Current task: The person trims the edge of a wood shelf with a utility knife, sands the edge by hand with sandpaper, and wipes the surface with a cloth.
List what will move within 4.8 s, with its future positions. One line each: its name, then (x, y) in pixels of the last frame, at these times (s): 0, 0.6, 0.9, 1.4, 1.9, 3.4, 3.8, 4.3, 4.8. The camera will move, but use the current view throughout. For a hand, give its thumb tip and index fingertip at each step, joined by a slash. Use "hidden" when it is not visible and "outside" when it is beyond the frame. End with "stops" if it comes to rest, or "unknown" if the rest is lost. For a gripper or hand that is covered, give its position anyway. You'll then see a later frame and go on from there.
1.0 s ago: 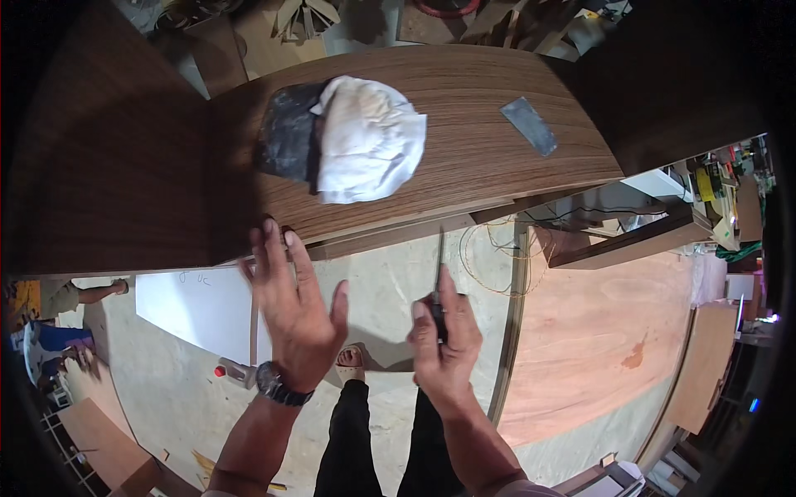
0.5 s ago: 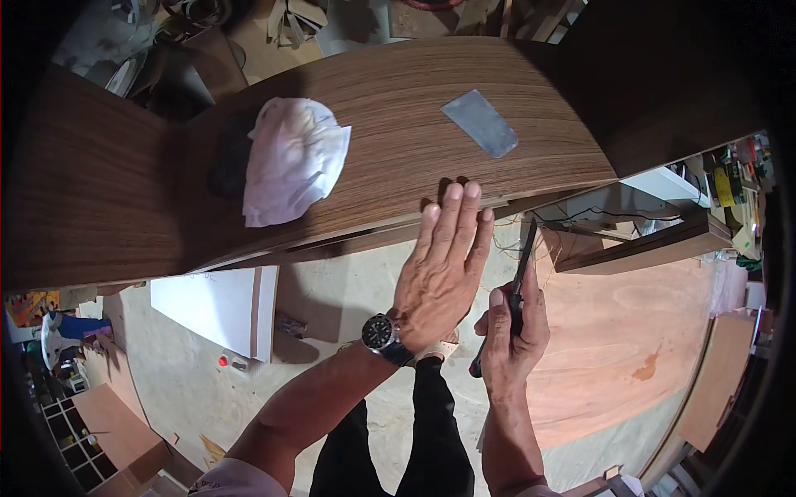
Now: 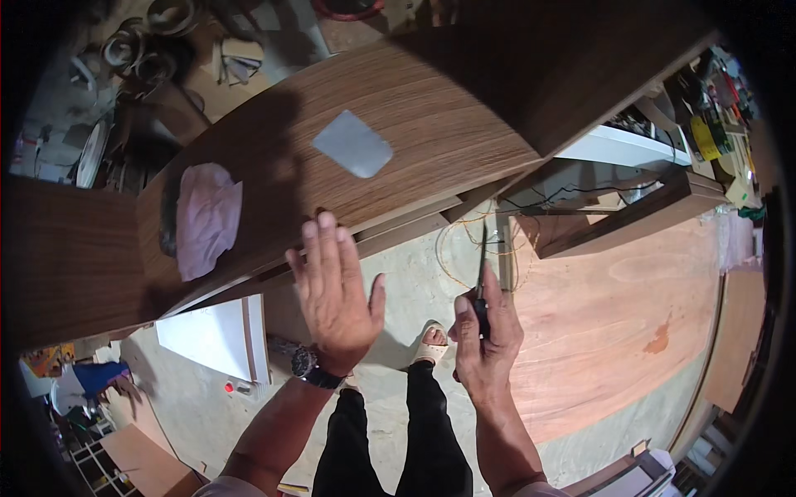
black utility knife: (480, 299) (546, 276) (534, 238) (427, 234) (446, 246) (371, 268) (335, 292) (499, 315) (569, 339)
left hand: (375, 279)/(338, 227) (506, 238)/(515, 188) (444, 258)/(448, 200) (383, 281)/(365, 239) (348, 292)/(333, 256) (350, 294)/(341, 261) (309, 302)/(281, 269) (474, 276)/(486, 226) (591, 205)/(552, 133)
right hand: (460, 305)/(481, 263) (528, 280)/(549, 240) (524, 236)/(536, 193) (446, 270)/(439, 222) (449, 276)/(446, 221) (400, 306)/(387, 250) (370, 326)/(347, 276) (487, 336)/(501, 300) (562, 336)/(576, 308)

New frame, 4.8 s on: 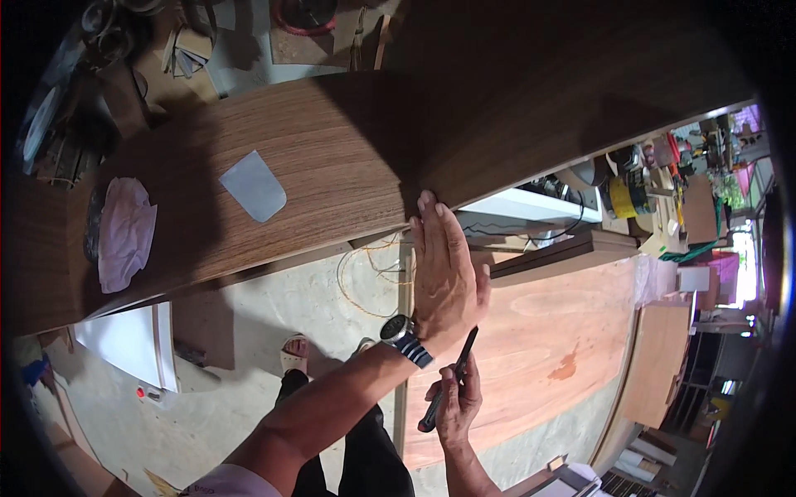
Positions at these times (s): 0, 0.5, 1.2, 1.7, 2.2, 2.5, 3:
black utility knife: (455, 376) (473, 396) (528, 364) (536, 351) (518, 351) (519, 365) (483, 392)
left hand: (482, 265)/(449, 202) (653, 230)/(698, 145) unknown
right hand: (448, 373)/(464, 349) (481, 367)/(478, 359) (523, 370)/(527, 342) (530, 358)/(532, 327) (514, 356)/(519, 323) (518, 369)/(524, 341) (480, 392)/(481, 375)

